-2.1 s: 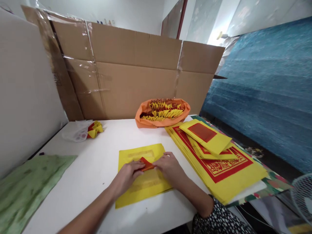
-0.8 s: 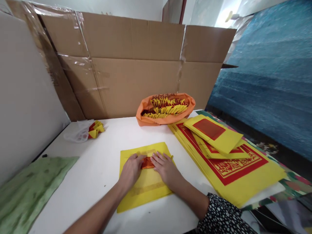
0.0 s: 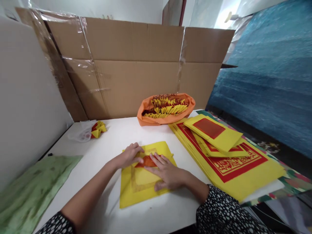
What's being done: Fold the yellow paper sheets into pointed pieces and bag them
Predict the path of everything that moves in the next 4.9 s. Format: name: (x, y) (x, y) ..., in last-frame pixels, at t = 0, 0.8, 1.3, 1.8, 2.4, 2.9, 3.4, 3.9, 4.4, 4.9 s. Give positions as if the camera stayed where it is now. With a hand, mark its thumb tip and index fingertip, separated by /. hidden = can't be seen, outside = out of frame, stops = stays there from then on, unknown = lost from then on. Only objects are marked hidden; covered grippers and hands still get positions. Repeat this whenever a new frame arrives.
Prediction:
yellow paper sheet with red square: (147, 161) (152, 167) (150, 164) (152, 161) (153, 161) (151, 162) (144, 158) (147, 156) stops
left hand: (146, 160)/(146, 154) (146, 170)/(152, 170) (146, 177)/(155, 162) (150, 166)/(143, 167) (151, 167)/(144, 166) (144, 158)/(146, 151) (144, 155)/(139, 149) (146, 157)/(147, 161) (151, 162)/(150, 157) (150, 161)/(152, 156)
right hand: (154, 191)/(145, 166) (158, 182)/(147, 177) (154, 167)/(155, 171) (147, 197)/(148, 175) (146, 198)/(147, 176) (149, 175)/(152, 162) (150, 171)/(148, 169) (155, 164)/(145, 159) (151, 164)/(154, 152) (152, 167)/(153, 150)

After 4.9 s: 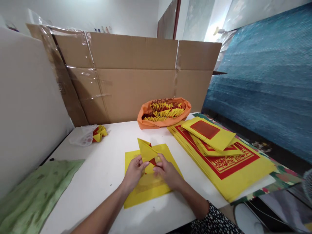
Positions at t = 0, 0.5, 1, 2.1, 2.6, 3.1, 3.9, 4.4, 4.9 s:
yellow paper sheet with red square: (149, 156) (155, 175) (154, 168) (153, 168) (155, 165) (155, 165) (154, 165) (152, 164) (150, 160)
left hand: (152, 162)/(154, 157) (153, 176)/(160, 163) (151, 180)/(156, 170) (152, 168)/(149, 171) (153, 167)/(147, 169) (153, 166)/(147, 169) (150, 168)/(152, 155) (150, 158)/(151, 161) (145, 153)/(146, 157)
right hand: (154, 168)/(154, 152) (161, 191)/(151, 188) (155, 174)/(156, 177) (155, 172)/(156, 172) (148, 199)/(149, 180) (150, 197)/(150, 178) (151, 201)/(151, 179) (152, 175)/(153, 165) (158, 161)/(163, 169)

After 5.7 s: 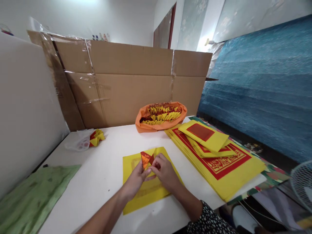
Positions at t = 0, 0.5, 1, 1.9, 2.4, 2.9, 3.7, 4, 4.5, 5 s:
yellow paper sheet with red square: (148, 161) (154, 150) (146, 114) hidden hidden hidden hidden hidden hidden hidden
yellow paper sheet with red square: (150, 183) (150, 183) (150, 183) (150, 183) (150, 183) (150, 183) (150, 183) (150, 183) (150, 174) (151, 166)
left hand: (152, 167)/(153, 160) (156, 176)/(150, 157) (149, 175)/(154, 174) (157, 197)/(161, 181) (159, 211)/(166, 182) (158, 192)/(165, 183) (157, 191)/(163, 183) (156, 203)/(162, 184) (152, 177)/(149, 180) (147, 174)/(159, 164)
right hand: (152, 167)/(155, 168) (159, 154)/(158, 146) (142, 118)/(144, 115) (148, 118)/(150, 113) (149, 116)/(150, 113) (151, 116)/(152, 113) (152, 119)/(152, 114) (149, 118)/(150, 113) (172, 183)/(164, 172) (162, 158)/(165, 159)

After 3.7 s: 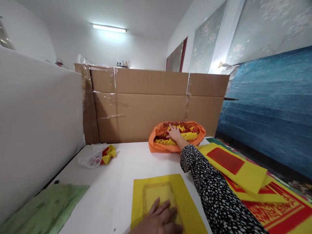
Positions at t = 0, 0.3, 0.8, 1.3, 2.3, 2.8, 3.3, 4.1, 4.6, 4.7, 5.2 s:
yellow paper sheet with red square: (162, 203) (162, 203) (168, 211) (168, 200) (164, 198) (165, 198) (164, 200) (167, 195) (169, 200) (169, 200) (170, 197)
left hand: outside/(184, 228) outside/(185, 231) (171, 216)/(166, 220) (163, 209)/(177, 197) (172, 211)/(173, 195) (172, 211)/(173, 196) outside/(173, 194) (149, 225)/(164, 210) (145, 221)/(154, 210) (148, 220)/(155, 208) (145, 205)/(146, 194)
right hand: (167, 136)/(167, 131) (165, 135)/(165, 129) (199, 233)/(186, 212) (181, 188)/(184, 190) (182, 184)/(184, 189) (182, 185)/(184, 188) outside/(165, 212) (172, 221)/(166, 200) (171, 225)/(168, 228) (169, 218)/(170, 224) (170, 209)/(161, 198)

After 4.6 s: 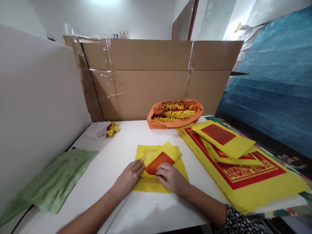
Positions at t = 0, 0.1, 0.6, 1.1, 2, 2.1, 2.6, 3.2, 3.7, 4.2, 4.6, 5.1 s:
yellow paper sheet with red square: (159, 162) (159, 162) (160, 160) (160, 161) (162, 161) (162, 160) (164, 160) (169, 155) (162, 160) (165, 158) stops
left hand: (139, 174)/(147, 168) (141, 174)/(148, 167) (140, 165)/(141, 158) (139, 165)/(142, 158) (152, 182)/(160, 171) (156, 182)/(163, 170) (157, 178)/(159, 165) (158, 176)/(165, 167) (149, 173)/(155, 171) (146, 158)/(147, 151) (144, 158)/(148, 152) (143, 158)/(149, 154)
right hand: (158, 176)/(156, 178) (157, 173)/(158, 176) (159, 167)/(153, 161) (161, 168)/(150, 164) (169, 175)/(162, 169) (168, 172)/(163, 165) (170, 180)/(163, 174) (166, 161)/(166, 156) (172, 158)/(166, 150) (159, 162)/(158, 155) (160, 162)/(154, 159) (161, 163)/(155, 159)

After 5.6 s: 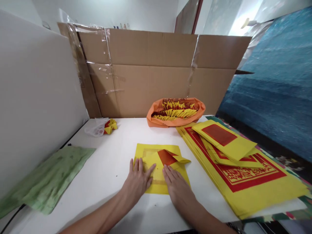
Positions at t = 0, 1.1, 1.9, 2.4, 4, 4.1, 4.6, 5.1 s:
yellow paper sheet with red square: (165, 159) (160, 166) (159, 162) (159, 162) (161, 173) (162, 174) (161, 169) (161, 165)
left hand: (148, 177)/(154, 164) (154, 174)/(158, 169) (152, 159)/(157, 163) (152, 160)/(157, 162) (159, 179)/(161, 178) (160, 180)/(160, 176) (159, 179)/(163, 165) (158, 179)/(163, 165)
right hand: (169, 184)/(160, 172) (170, 171)/(166, 172) (166, 165)/(161, 160) (167, 165)/(161, 159) (147, 183)/(135, 175) (164, 185)/(153, 179) (172, 176)/(164, 178) (167, 170)/(166, 173)

